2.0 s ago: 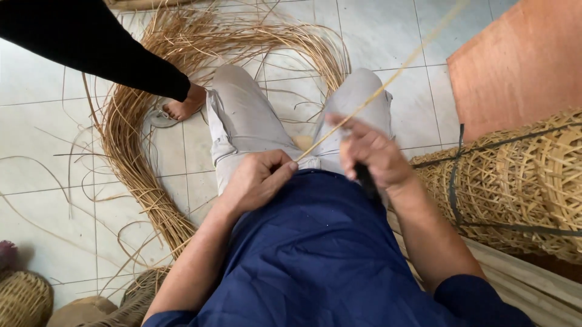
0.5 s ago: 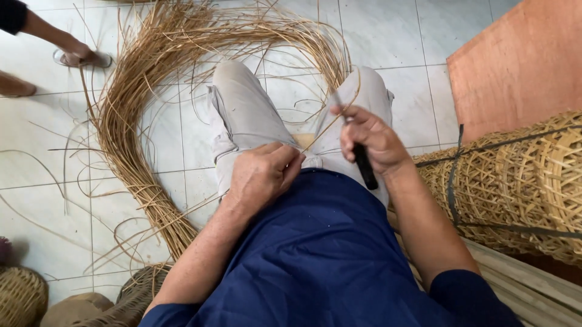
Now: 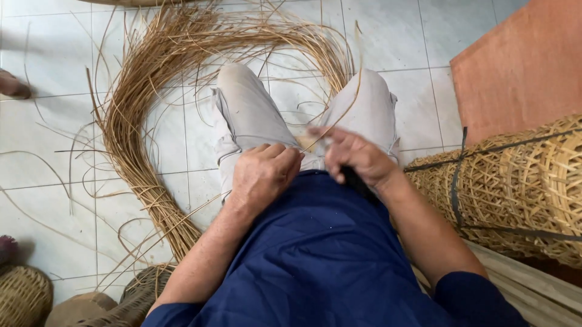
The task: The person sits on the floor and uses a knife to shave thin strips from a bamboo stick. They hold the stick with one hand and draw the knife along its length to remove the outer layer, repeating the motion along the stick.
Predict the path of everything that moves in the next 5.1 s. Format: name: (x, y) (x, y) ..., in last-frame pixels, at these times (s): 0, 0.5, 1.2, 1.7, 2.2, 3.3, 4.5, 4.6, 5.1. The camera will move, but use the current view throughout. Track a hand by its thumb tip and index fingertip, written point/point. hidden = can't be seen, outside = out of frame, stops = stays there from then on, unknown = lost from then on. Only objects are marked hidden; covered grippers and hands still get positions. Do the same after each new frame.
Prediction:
thin bamboo strip: (336, 123) (337, 120) (332, 121) (333, 126) (330, 121) (331, 127) (330, 110) (332, 118) (332, 121)
black-handled knife: (329, 151) (326, 155) (353, 138) (315, 160) (323, 145) (314, 158) (330, 146) (309, 158) (347, 130)
left hand: (299, 155)/(289, 165) (303, 163)/(300, 166) (303, 165)/(302, 168) (304, 164)/(303, 167) (303, 158)/(302, 160) (305, 153)/(299, 159) (293, 151)/(295, 157) (299, 151)/(298, 163) (296, 165)/(297, 171)
right hand: (333, 158)/(313, 131) (331, 166)/(311, 137) (349, 140)/(331, 110) (325, 176)/(305, 147) (332, 157)/(316, 131) (323, 173)/(305, 145) (331, 144)/(314, 119) (312, 169)/(293, 144) (347, 134)/(330, 112)

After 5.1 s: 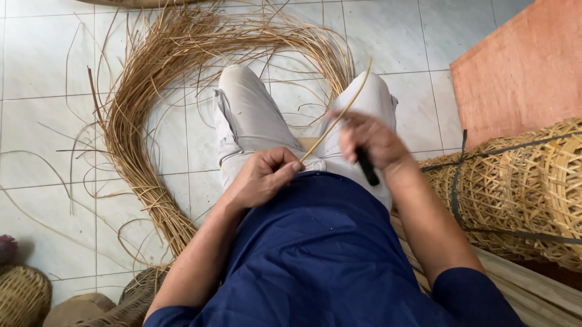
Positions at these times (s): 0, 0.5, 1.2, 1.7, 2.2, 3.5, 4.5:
thin bamboo strip: (335, 123) (335, 119) (324, 112) (321, 115) (322, 118) (332, 126) (331, 123)
black-handled knife: (349, 132) (333, 135) (310, 147) (308, 150) (306, 153) (315, 151) (342, 125)
left hand: (298, 165)/(299, 171) (303, 154)/(303, 151) (304, 145)/(311, 154) (307, 148)/(309, 156) (312, 151)/(310, 158) (300, 157)/(299, 156) (300, 158)/(302, 163)
right hand: (349, 135)/(332, 113) (337, 140)/(320, 113) (314, 160)/(302, 122) (309, 162)/(302, 126) (308, 166)/(298, 126) (322, 164)/(306, 139) (343, 135)/(334, 105)

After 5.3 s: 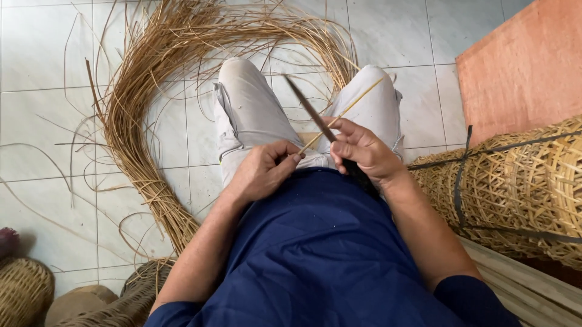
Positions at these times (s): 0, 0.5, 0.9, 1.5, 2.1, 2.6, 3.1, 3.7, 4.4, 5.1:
thin bamboo strip: (334, 122) (335, 113) (338, 113) (341, 120) (346, 122) (338, 122) (337, 114) (336, 113) (334, 115) (336, 119)
black-handled knife: (330, 136) (346, 127) (338, 130) (360, 118) (323, 152) (365, 119) (355, 122) (327, 151) (374, 119) (337, 139)
left hand: (297, 157)/(301, 159) (298, 153)/(301, 155) (302, 153)/(304, 161) (295, 165)/(297, 172) (310, 156)/(309, 164) (299, 163)/(299, 169) (298, 158)/(289, 163) (299, 160)/(297, 162) (295, 159)/(295, 165) (299, 161)/(302, 169)
right hand: (332, 146)/(320, 123) (346, 134)/(334, 106) (339, 142)/(324, 112) (359, 126)/(343, 99) (328, 165)/(313, 143) (360, 121)/(348, 94) (353, 125)/(342, 95) (332, 165)/(316, 140) (367, 116)/(354, 92) (341, 145)/(326, 124)

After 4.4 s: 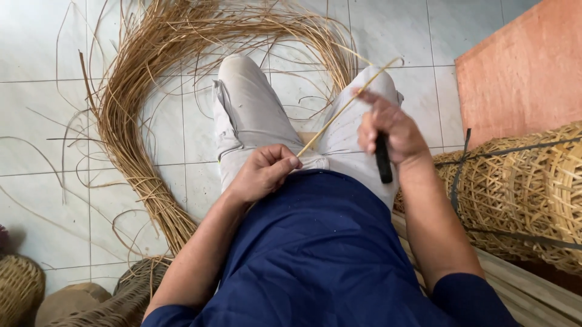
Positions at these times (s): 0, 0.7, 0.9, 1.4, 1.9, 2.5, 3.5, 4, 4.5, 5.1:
thin bamboo strip: (336, 115) (339, 120) (343, 120) (348, 122) (347, 118) (336, 116) (347, 110) (351, 118) (338, 120) (347, 124)
black-handled knife: (376, 120) (339, 140) (344, 138) (321, 155) (353, 135) (396, 97) (371, 103) (337, 150) (353, 147) (359, 141)
left hand: (296, 160)/(296, 166) (300, 162)/(303, 170) (299, 162)/(301, 168) (310, 156)/(300, 158) (297, 157)/(287, 165) (290, 157)/(288, 166) (302, 160)/(298, 161) (302, 158)/(298, 160) (295, 159)/(294, 159) (298, 164)/(298, 168)
right hand: (370, 117)/(357, 92) (343, 146)/(329, 125) (344, 146)/(326, 118) (326, 165)/(309, 144) (350, 137)/(334, 112) (399, 104)/(377, 78) (372, 110)/(355, 82) (338, 156)/(317, 129) (362, 163)/(340, 141) (356, 151)/(340, 115)

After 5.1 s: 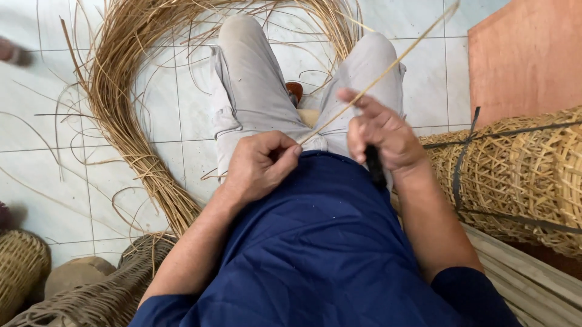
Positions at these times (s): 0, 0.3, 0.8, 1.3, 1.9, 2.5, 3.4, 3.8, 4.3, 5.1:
thin bamboo strip: (350, 104) (347, 105) (341, 95) (347, 115) (354, 115) (331, 128) (331, 128) (329, 132) (327, 130) (301, 92)
black-handled knife: (363, 123) (373, 109) (379, 113) (322, 145) (378, 122) (340, 150) (333, 141) (349, 128) (332, 135) (466, 71)
left hand: (297, 147)/(297, 151) (299, 147)/(297, 149) (294, 142)/(292, 144) (309, 140)/(307, 146) (310, 151)/(305, 151) (299, 149)/(300, 149) (305, 146)/(309, 142) (301, 146)/(311, 135) (313, 136)/(316, 132) (132, 143)/(135, 139)
right hand: (360, 134)/(343, 94) (367, 117)/(353, 84) (374, 114)/(356, 80) (326, 159)/(307, 125) (373, 127)/(356, 98) (351, 170)/(328, 133) (340, 156)/(320, 124) (357, 146)/(328, 119) (341, 150)/(319, 120) (473, 76)/(457, 51)

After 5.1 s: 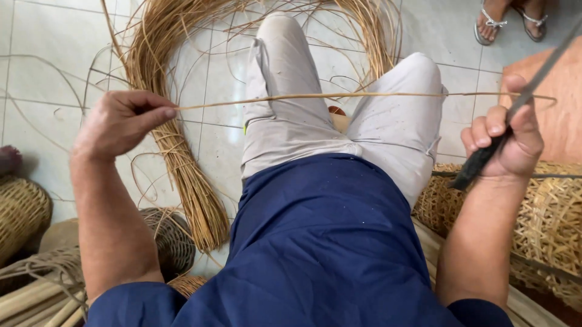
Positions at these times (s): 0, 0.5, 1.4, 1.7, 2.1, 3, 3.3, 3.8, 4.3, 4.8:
thin bamboo strip: (350, 94) (328, 95) (382, 127) (384, 132) (354, 109) (365, 133) (345, 153) (353, 161) (346, 156) (365, 177)
black-handled knife: (518, 104) (531, 105) (458, 107) (432, 108) (422, 138) (395, 117) (376, 149) (368, 159) (379, 152) (465, 111)
left hand: (172, 113)/(174, 109) (114, 115)/(107, 112) (373, 136)/(378, 122) (378, 141)/(384, 135) (339, 115)/(339, 115) (362, 143)/(361, 138) (366, 165)/(377, 107) (362, 174)/(385, 166) (345, 168)/(321, 184) (314, 206)/(290, 217)
right hand: (525, 110)/(513, 82) (536, 109)/(525, 85) (459, 122)/(438, 89) (431, 129)/(410, 94) (420, 162)/(419, 108) (398, 133)/(395, 93) (377, 167)/(373, 121) (370, 176)/(360, 140) (377, 161)/(372, 116) (441, 124)/(449, 80)

